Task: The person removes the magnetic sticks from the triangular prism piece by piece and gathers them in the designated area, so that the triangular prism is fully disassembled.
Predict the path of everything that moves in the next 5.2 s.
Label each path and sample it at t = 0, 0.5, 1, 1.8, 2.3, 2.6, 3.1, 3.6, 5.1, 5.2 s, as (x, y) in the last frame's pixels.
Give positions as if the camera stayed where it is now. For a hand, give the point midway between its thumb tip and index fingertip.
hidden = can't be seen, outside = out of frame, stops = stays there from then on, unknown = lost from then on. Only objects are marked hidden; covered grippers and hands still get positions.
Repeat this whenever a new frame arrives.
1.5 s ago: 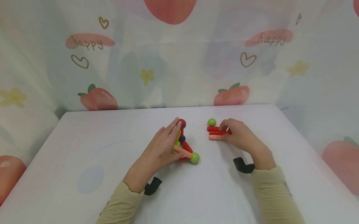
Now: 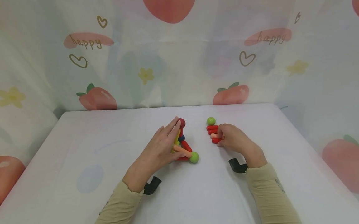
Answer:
peach magnetic stick: (215, 136) (218, 137) (221, 133) (225, 128) (233, 125) (232, 126) (233, 127) (239, 126) stops
right hand: (224, 142) (223, 141) (225, 139) (230, 130) (237, 127) (237, 128) (235, 124) (217, 129) (187, 156) (187, 156)

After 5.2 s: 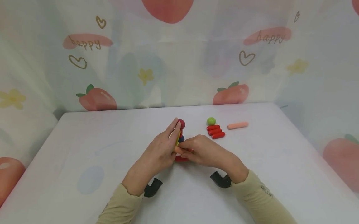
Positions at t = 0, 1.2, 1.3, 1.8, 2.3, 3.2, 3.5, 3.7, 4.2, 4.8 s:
peach magnetic stick: (180, 151) (191, 141) (194, 137) (204, 130) (212, 128) (232, 122) (233, 123) (234, 126) (237, 131) (235, 130)
right hand: (187, 156) (197, 147) (199, 144) (209, 135) (215, 132) (237, 123) (238, 124) (240, 127) (243, 131) (243, 128)

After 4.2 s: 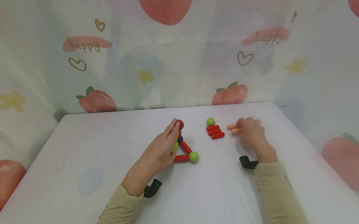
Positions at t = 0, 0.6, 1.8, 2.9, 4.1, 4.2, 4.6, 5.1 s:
green magnetic ball: hidden hidden (175, 156) (191, 139) (192, 140) (195, 135) (194, 138) (202, 131)
short blue magnetic stick: hidden hidden (173, 164) (189, 150) stops
left hand: (184, 138) (184, 137) (180, 132) (181, 144) stops
right hand: (243, 130) (242, 128) (184, 151) (194, 143) (192, 142) (194, 142) (195, 142) (201, 134)

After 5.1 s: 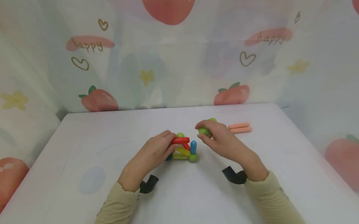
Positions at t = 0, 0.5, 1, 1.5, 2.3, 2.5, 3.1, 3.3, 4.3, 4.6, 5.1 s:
green magnetic ball: (204, 131) (213, 124) (220, 119) (223, 116) (222, 120) stops
right hand: (203, 134) (214, 126) (223, 119) (227, 117) (227, 120) (226, 121) (226, 120) (228, 116) (208, 129) (198, 142) (200, 149)

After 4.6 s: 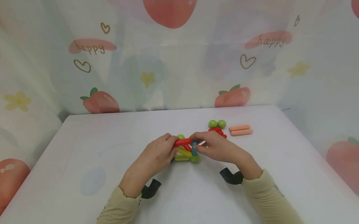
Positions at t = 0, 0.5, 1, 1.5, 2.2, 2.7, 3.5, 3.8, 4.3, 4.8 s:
short blue magnetic stick: (195, 149) (196, 148) (197, 146) (208, 136) (214, 129) (219, 132) (220, 146) (219, 146) (218, 143) (217, 143)
right hand: (199, 144) (200, 151) (201, 147) (210, 134) (218, 132) (223, 134) (225, 142) (225, 143) (226, 143) (222, 141)

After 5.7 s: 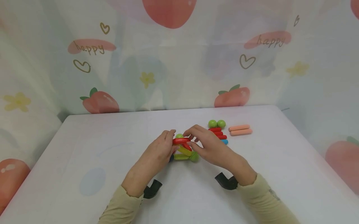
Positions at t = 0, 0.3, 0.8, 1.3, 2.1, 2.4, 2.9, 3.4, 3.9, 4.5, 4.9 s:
long red magnetic stick: (181, 141) (181, 141) (181, 141) (188, 138) (206, 133) (210, 135) (216, 139) (218, 142) (219, 145) stops
right hand: (192, 141) (187, 143) (186, 143) (192, 140) (209, 134) (214, 137) (221, 141) (223, 144) stops

